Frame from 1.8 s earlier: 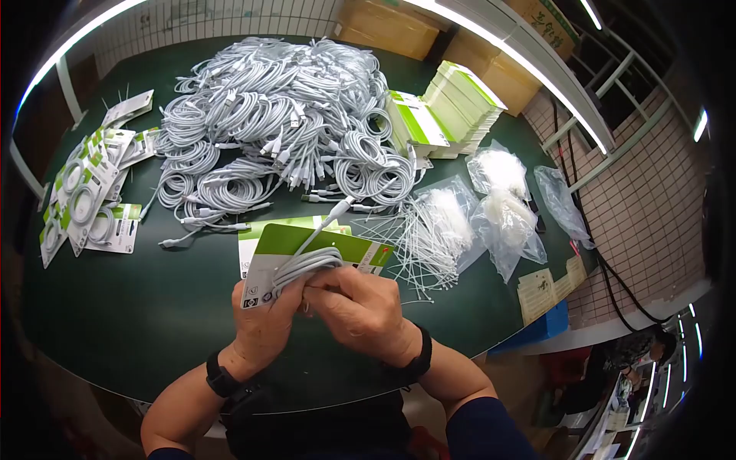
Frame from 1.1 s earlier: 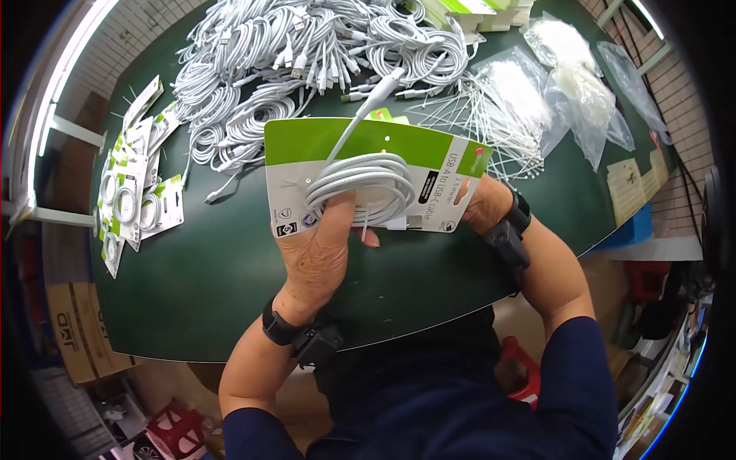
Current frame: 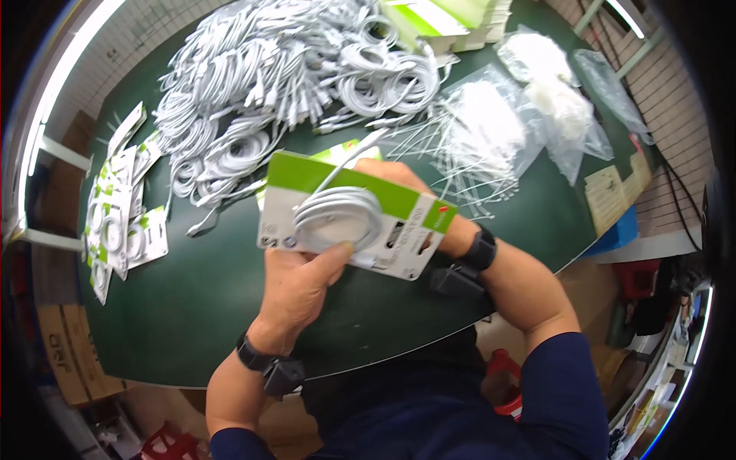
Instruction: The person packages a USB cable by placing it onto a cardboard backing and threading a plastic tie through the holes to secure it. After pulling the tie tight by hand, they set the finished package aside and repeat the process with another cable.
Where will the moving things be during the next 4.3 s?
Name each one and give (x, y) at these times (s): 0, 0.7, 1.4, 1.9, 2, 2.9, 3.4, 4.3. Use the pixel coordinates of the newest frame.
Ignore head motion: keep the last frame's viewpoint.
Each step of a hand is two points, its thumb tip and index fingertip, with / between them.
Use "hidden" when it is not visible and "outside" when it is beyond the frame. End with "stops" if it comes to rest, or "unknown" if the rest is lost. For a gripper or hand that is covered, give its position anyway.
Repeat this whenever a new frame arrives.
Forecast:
green and white cardboard backing card: (354, 215) (316, 181) (305, 182) (296, 179) (297, 178) (333, 196) (352, 220) (343, 218)
coiled white USB cable: (339, 219) (305, 189) (296, 189) (295, 186) (293, 186) (325, 200) (340, 234) (339, 223)
left hand: (347, 251)/(334, 213) (316, 209)/(300, 183) (306, 206)/(289, 184) (305, 204)/(285, 180) (307, 204)/(286, 181) (322, 216)/(308, 186) (323, 241)/(318, 184) (321, 228)/(314, 212)
right hand: (349, 215)/(342, 198) (396, 122)/(388, 125) (338, 214)/(345, 180) (349, 217)/(342, 178) (340, 215)/(337, 174) (369, 182)/(354, 153) (370, 210)/(357, 191) (356, 209)/(351, 194)

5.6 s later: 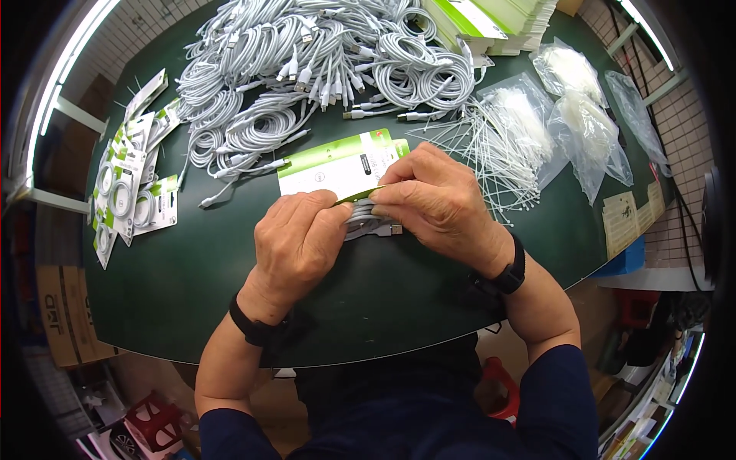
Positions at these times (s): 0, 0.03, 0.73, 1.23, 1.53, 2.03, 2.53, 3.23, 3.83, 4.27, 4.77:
green and white cardboard backing card: (366, 209) (366, 209) (395, 232) (395, 227) (360, 219) (367, 206) (364, 199) (367, 200) (410, 248) (398, 247) (392, 241)
coiled white USB cable: (363, 219) (364, 218) (381, 246) (369, 240) (333, 228) (343, 222) (344, 216) (342, 216) (385, 259) (391, 257) (386, 252)
white plastic zip tie: hidden hidden hidden hidden hidden hidden hidden hidden (467, 127) (425, 150) (407, 155)
left hand: (340, 214)/(342, 209) (341, 214)/(343, 210) (351, 246)/(358, 241) (337, 240)/(344, 234) (299, 218)/(305, 212) (324, 200)/(326, 200) (326, 200)/(323, 195) (329, 201)/(327, 198) (355, 251)/(359, 252) (361, 253)/(362, 254) (359, 249)/(360, 248)
right hand: (383, 210)/(381, 197) (384, 209)/(382, 197) (465, 146)/(460, 133) (449, 140)/(452, 133) (418, 131)/(419, 131) (405, 117)/(407, 113) (407, 101)/(411, 98) (416, 113)/(421, 117) (468, 102)/(471, 100) (423, 140)/(418, 128) (408, 161)/(396, 156)

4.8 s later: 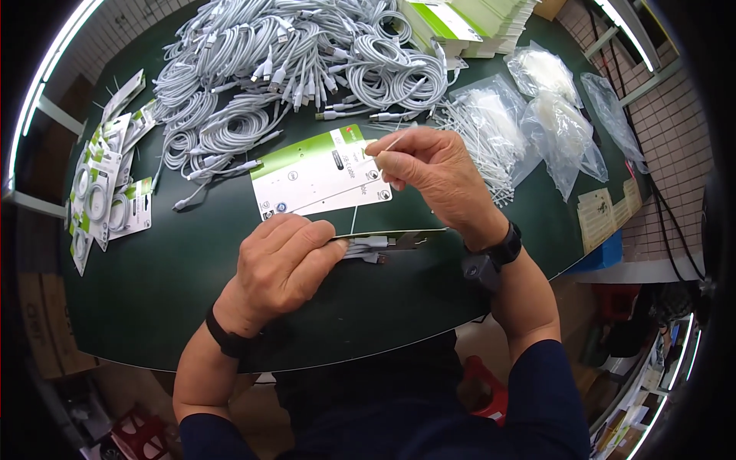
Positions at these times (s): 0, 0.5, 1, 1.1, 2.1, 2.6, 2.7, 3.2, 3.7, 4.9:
white plastic zip tie: (379, 153) (363, 161) (351, 175) (351, 176) (348, 181) (349, 184) (350, 183) (355, 189) (350, 194) (356, 255)
left hand: (332, 247)/(334, 246) (330, 248)/(336, 237) stops
right hand: (380, 158)/(368, 154) (355, 163)/(354, 164) (344, 175)/(345, 178) (343, 177)/(345, 180) (340, 182)/(342, 185) (342, 177)/(347, 182) (343, 176)/(347, 181) (351, 177)/(352, 177) (345, 187)/(348, 188) (346, 211)/(339, 217)

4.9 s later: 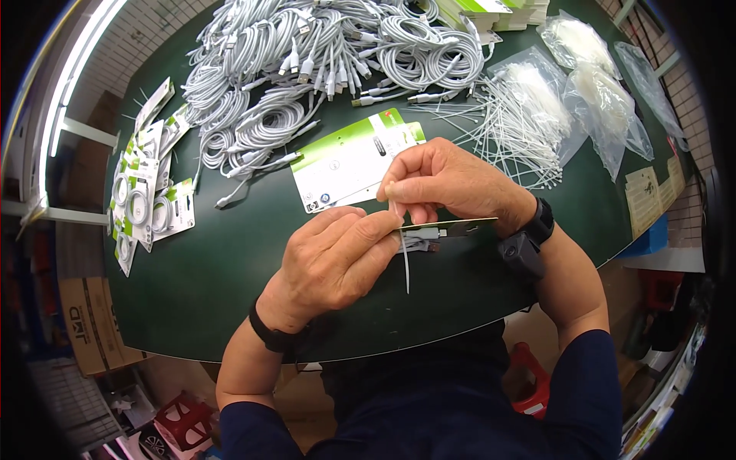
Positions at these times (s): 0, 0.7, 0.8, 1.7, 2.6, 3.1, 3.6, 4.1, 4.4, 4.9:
green and white cardboard backing card: (420, 229) (410, 235) (408, 237) (391, 245) (405, 253) (407, 258) (407, 256) (401, 250) stops
coiled white USB cable: (412, 242) (388, 249) (390, 249) (388, 240) (398, 248) (402, 253) (401, 253) (395, 251) stops
white plastic zip tie: (403, 244) (373, 188) (374, 181) hidden (380, 202) (383, 192) (386, 190) (389, 225) (415, 242) (396, 233)
left hand: (385, 243)/(389, 237) (376, 242)/(373, 225) (376, 237)/(373, 219) (372, 226)/(375, 211) (382, 231)/(382, 219) (386, 237)/(389, 226) (385, 236)/(389, 224) (384, 234)/(388, 217) stops
right hand: (391, 200)/(385, 206) (416, 167)/(404, 156) (420, 155)/(409, 138) (402, 212)/(376, 194) (385, 204)/(388, 195) (385, 192)/(387, 186) (383, 192)/(385, 183) (402, 218)/(381, 212) (417, 228)/(386, 230) (412, 246)/(398, 238)

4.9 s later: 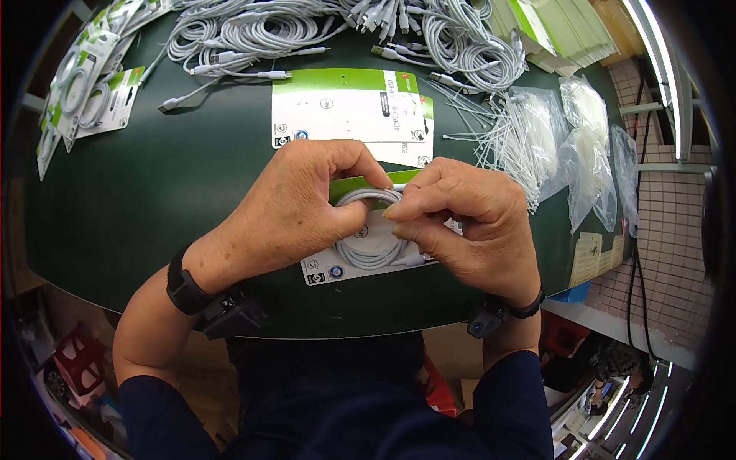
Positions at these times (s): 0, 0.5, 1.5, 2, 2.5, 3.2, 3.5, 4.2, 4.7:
right hand: (400, 229)/(393, 216) (403, 212)/(407, 217) (400, 220)/(406, 225) (400, 213)/(414, 216) (397, 217)/(415, 220) (397, 215)/(410, 217) (394, 214)/(411, 216) (390, 214)/(394, 219) (434, 175)/(442, 163)

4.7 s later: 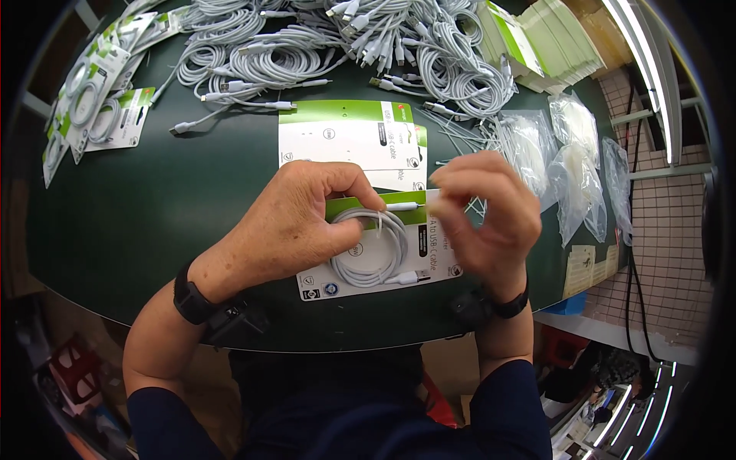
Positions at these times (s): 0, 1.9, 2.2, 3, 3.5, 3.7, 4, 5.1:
green and white cardboard backing card: (377, 245) (395, 247) (390, 229) (394, 151) (385, 167) (381, 171) (399, 146) (377, 213)
coiled white USB cable: (368, 247) (378, 256) (374, 237) (373, 185) (358, 198) (355, 194) (386, 161) (374, 217)
white plastic zip tie: hidden (396, 219) (380, 205) hidden hidden hidden hidden hidden
white plastic zip tie: (379, 224) (384, 208) (376, 197) hidden hidden hidden hidden hidden
left hand: (354, 226)/(371, 213) (363, 254)/(390, 239) (357, 239)/(378, 221) (357, 172)/(386, 127) (348, 165)/(365, 149) (357, 170)/(371, 145) (373, 173)/(370, 121) (357, 191)/(375, 176)
right hand: (428, 199)/(435, 189) (407, 194)/(412, 197) (404, 185)/(404, 190) (386, 192)/(372, 166) (369, 223)/(365, 184) (373, 209)/(370, 175) (403, 178)/(399, 156) (391, 197)/(384, 153)

